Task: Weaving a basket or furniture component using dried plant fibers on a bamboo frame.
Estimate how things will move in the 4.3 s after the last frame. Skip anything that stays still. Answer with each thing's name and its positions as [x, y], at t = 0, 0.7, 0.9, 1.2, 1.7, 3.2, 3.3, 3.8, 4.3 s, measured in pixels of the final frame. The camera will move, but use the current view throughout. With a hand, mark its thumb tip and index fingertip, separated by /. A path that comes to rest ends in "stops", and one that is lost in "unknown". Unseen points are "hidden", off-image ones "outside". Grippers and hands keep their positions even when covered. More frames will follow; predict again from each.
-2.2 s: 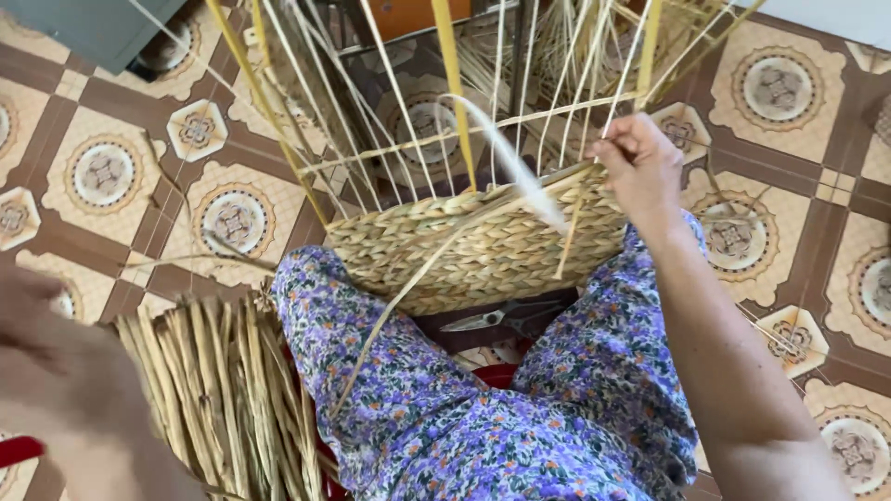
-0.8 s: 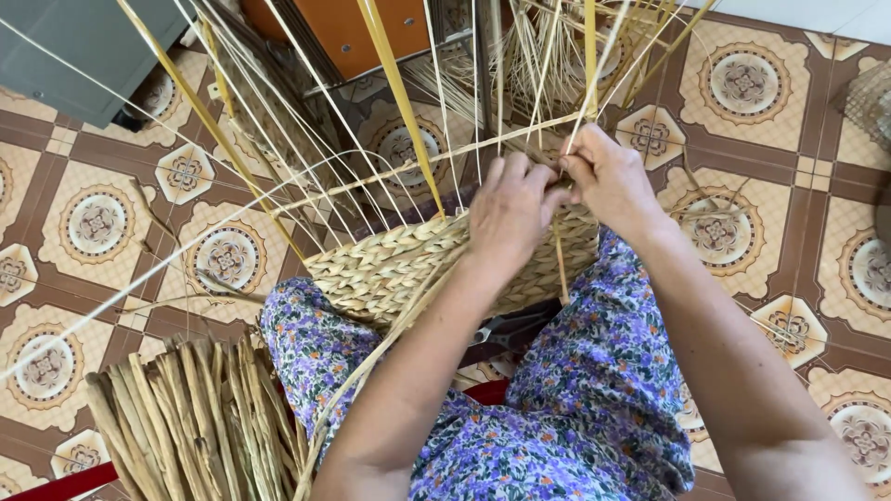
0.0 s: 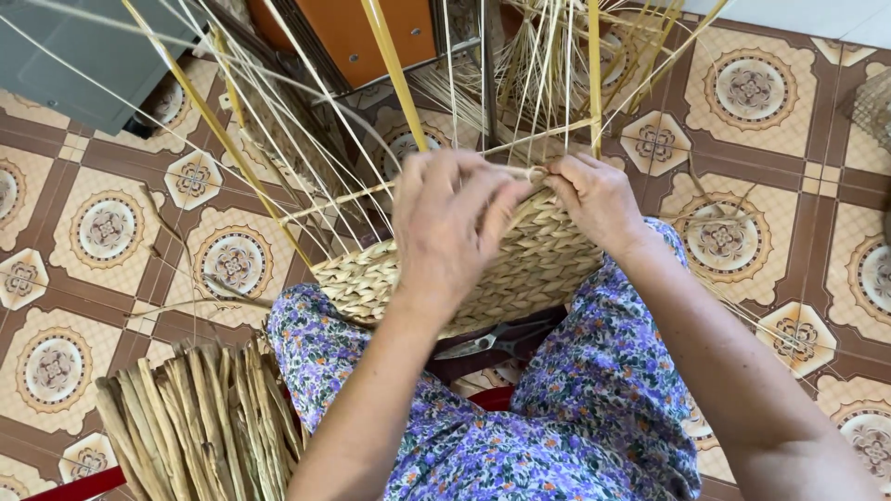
long dried fiber strand: [508, 178] [452, 217] [410, 356] [377, 391] [527, 223] [305, 305] [321, 308] [396, 243] [482, 241]
tan dried fiber strand: [540, 254] [518, 241] [416, 285] [445, 71] [409, 297] [362, 285] [335, 319] [493, 129] [504, 273]
left hand: [533, 202]/[512, 198] [497, 176]/[532, 185] [524, 210]/[541, 194] [528, 205]/[521, 163] [508, 211]/[505, 201] [495, 222]/[467, 151] [522, 214]/[486, 154] [504, 224]/[499, 212] [455, 275]/[450, 287]
right hand: [546, 182]/[550, 171] [552, 175]/[546, 164] [547, 176]/[542, 174] [557, 185]/[541, 173] [550, 170]/[556, 166] [530, 180]/[522, 174] [534, 181]/[524, 174] [530, 173]/[534, 164] [529, 173]/[529, 166]

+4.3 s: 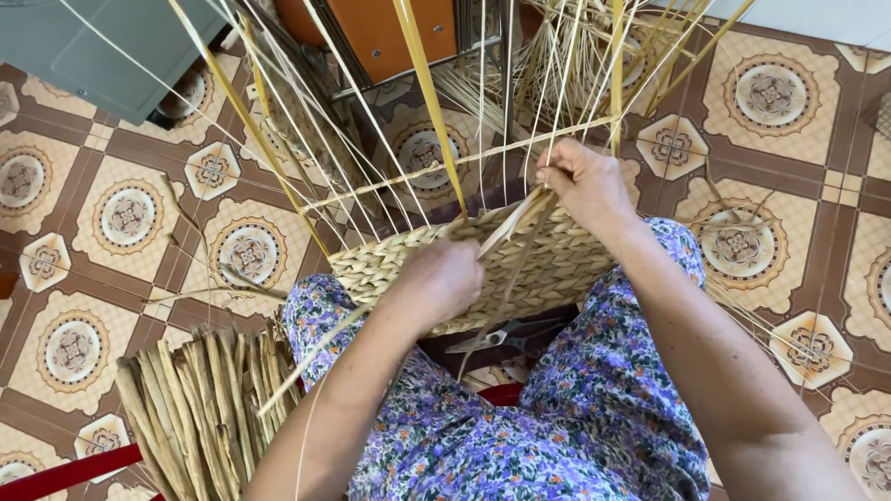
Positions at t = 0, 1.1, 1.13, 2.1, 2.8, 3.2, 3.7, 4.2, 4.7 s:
long dried fiber strand: [494, 239] [430, 277] [430, 277] [458, 249] [475, 183] [402, 231] [507, 232] [479, 214] [438, 220]
tan dried fiber strand: [515, 271] [404, 297] [404, 297] hidden hidden [499, 245] [368, 151] [432, 159] [493, 166]
left hand: [467, 271]/[462, 284] [528, 217]/[533, 194] [529, 217]/[534, 194] [518, 213]/[530, 192] [526, 186]/[535, 181] [442, 172]/[484, 171] [499, 210]/[498, 195] [478, 229]/[472, 222] [503, 203]/[507, 186]
right hand: [543, 173]/[544, 166] [562, 198]/[544, 172] [562, 200]/[544, 173] [577, 165]/[563, 153] [545, 180]/[551, 177] [531, 185]/[524, 177] [529, 191]/[525, 182] [534, 182]/[530, 174] [523, 188]/[522, 181]

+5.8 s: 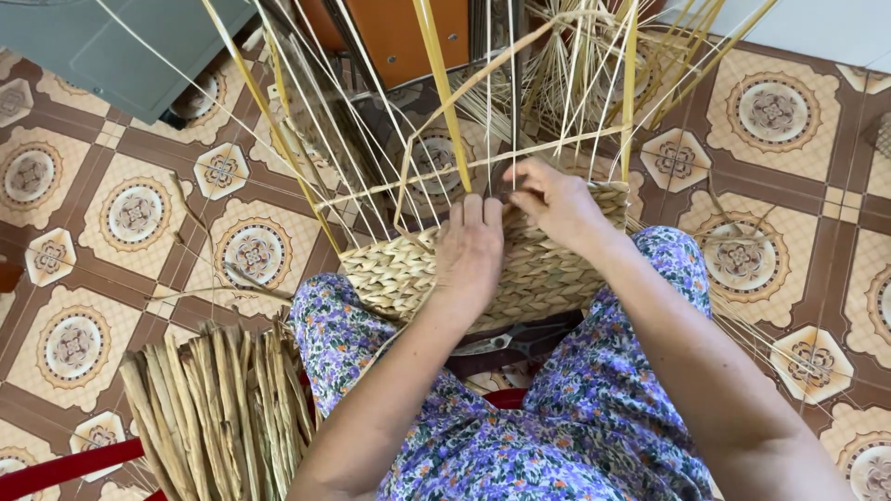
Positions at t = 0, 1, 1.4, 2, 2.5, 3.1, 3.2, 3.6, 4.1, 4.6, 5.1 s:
long dried fiber strand: [390, 341] [421, 240] [379, 235] [462, 263] [323, 327] [358, 348] [357, 347] [354, 356] [347, 389] [374, 354] [366, 371]
tan dried fiber strand: [445, 104] [479, 148] [292, 177] [474, 235] [477, 217] [371, 225] [376, 222] [404, 201] [410, 210] [397, 211] [455, 194]
left hand: [494, 236]/[489, 212] [505, 226]/[495, 194] [432, 188]/[456, 163] [443, 240]/[438, 232] [461, 239]/[471, 217] [475, 210]/[467, 193] [471, 205]/[462, 186] [466, 208]/[461, 199] [463, 198]/[478, 198] [470, 191]/[476, 192] [451, 208]/[451, 203]
right hand: [516, 194]/[515, 180] [512, 196]/[519, 189] [501, 197]/[496, 191] [497, 199]/[496, 192] [498, 209]/[493, 195] [491, 208]/[487, 187] [486, 208]/[485, 192] [496, 195]/[501, 184] [483, 193]/[483, 193] [481, 196]/[469, 163] [490, 197]/[499, 195]

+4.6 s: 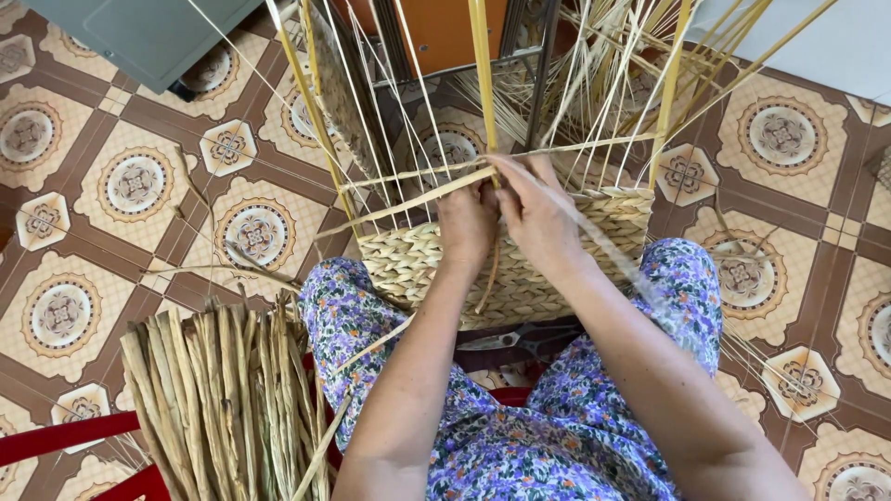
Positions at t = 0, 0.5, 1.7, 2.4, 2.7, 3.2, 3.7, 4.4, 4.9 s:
long dried fiber strand: [379, 342] [371, 358] [414, 326] [320, 295] [367, 305] [470, 251] [466, 240] [447, 220] [392, 216]
tan dried fiber strand: [418, 200] [476, 189] [402, 250] [319, 233] [363, 166] [502, 113] [477, 224] [429, 269] [452, 268]
left hand: [489, 188]/[494, 190] [470, 203]/[470, 198] [367, 289]/[377, 305] [448, 220]/[441, 202] [466, 229]/[463, 218] [459, 203]/[480, 217] [462, 222]/[455, 205] [441, 225]/[441, 217] [462, 187]/[467, 190]
right hand: [504, 193]/[496, 159] [511, 195]/[520, 194] [582, 187]/[574, 182] [480, 222]/[479, 201] [490, 210]/[490, 201] [502, 204]/[499, 193] [484, 215]/[479, 209] [468, 223]/[465, 205] [483, 204]/[482, 197]

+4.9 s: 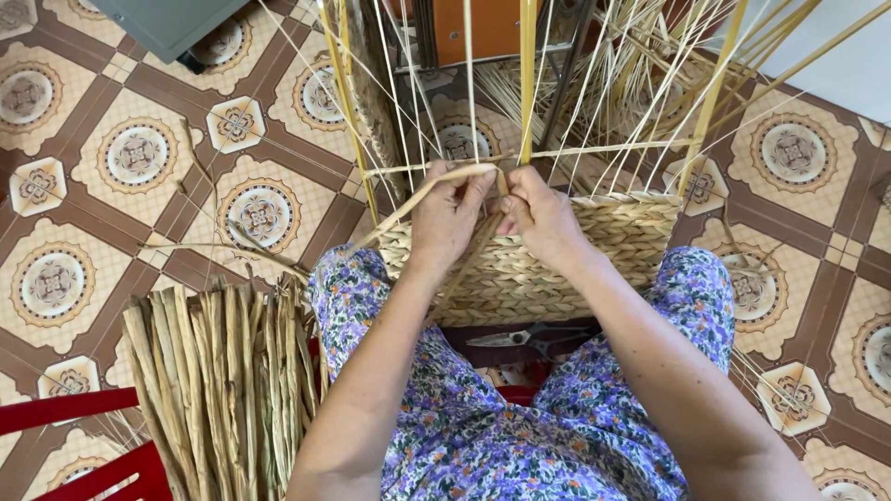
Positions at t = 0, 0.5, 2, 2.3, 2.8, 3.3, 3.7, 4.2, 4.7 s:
long dried fiber strand: [411, 205] [458, 263] [449, 209] [453, 238] [364, 270] [467, 229] [411, 306] [391, 322] [384, 325]
tan dried fiber strand: [466, 262] [419, 138] [420, 176] [370, 205] [459, 229] [387, 259] [332, 283] [360, 224] [367, 223]
left hand: [487, 180]/[489, 184] [455, 220]/[440, 206] [476, 213]/[482, 209] [444, 214]/[444, 201] [449, 223]/[449, 216] [457, 225]/[449, 213] [423, 230]/[416, 231] [271, 249]/[260, 252] [263, 281]/[257, 281]
right hand: [504, 199]/[503, 192] [478, 211]/[483, 202] [477, 197]/[470, 196] [471, 218]/[467, 208] [464, 214]/[461, 202] [473, 200]/[474, 195] [476, 199]/[477, 197] [477, 191]/[475, 189] [472, 190]/[472, 190]

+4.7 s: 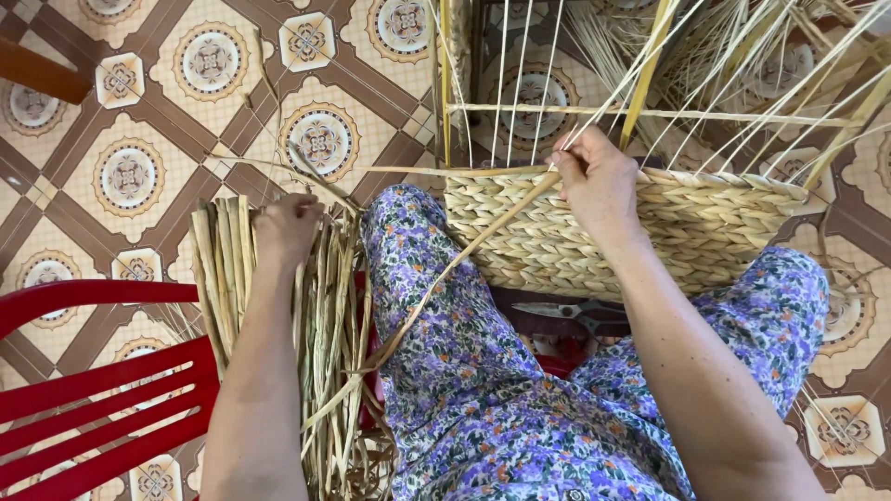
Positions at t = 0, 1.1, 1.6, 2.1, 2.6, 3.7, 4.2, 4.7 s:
long dried fiber strand: [439, 278] [457, 273] [546, 196] [543, 199] [371, 207] [392, 202] [483, 190] [388, 201]
tan dried fiber strand: [439, 171] [461, 178] [436, 166] [438, 169] [400, 171] hidden hidden hidden
pale dried fiber strand: [299, 278] hidden [391, 209] [379, 216] [314, 283] hidden [309, 227] [426, 264]
right hand: [557, 155]/[557, 154] [566, 165]/[566, 165] [573, 183]/[579, 176] [568, 169]/[573, 165] [566, 162]/[563, 162] [542, 160]/[542, 155] [513, 173]/[513, 162] [540, 158]/[539, 153]

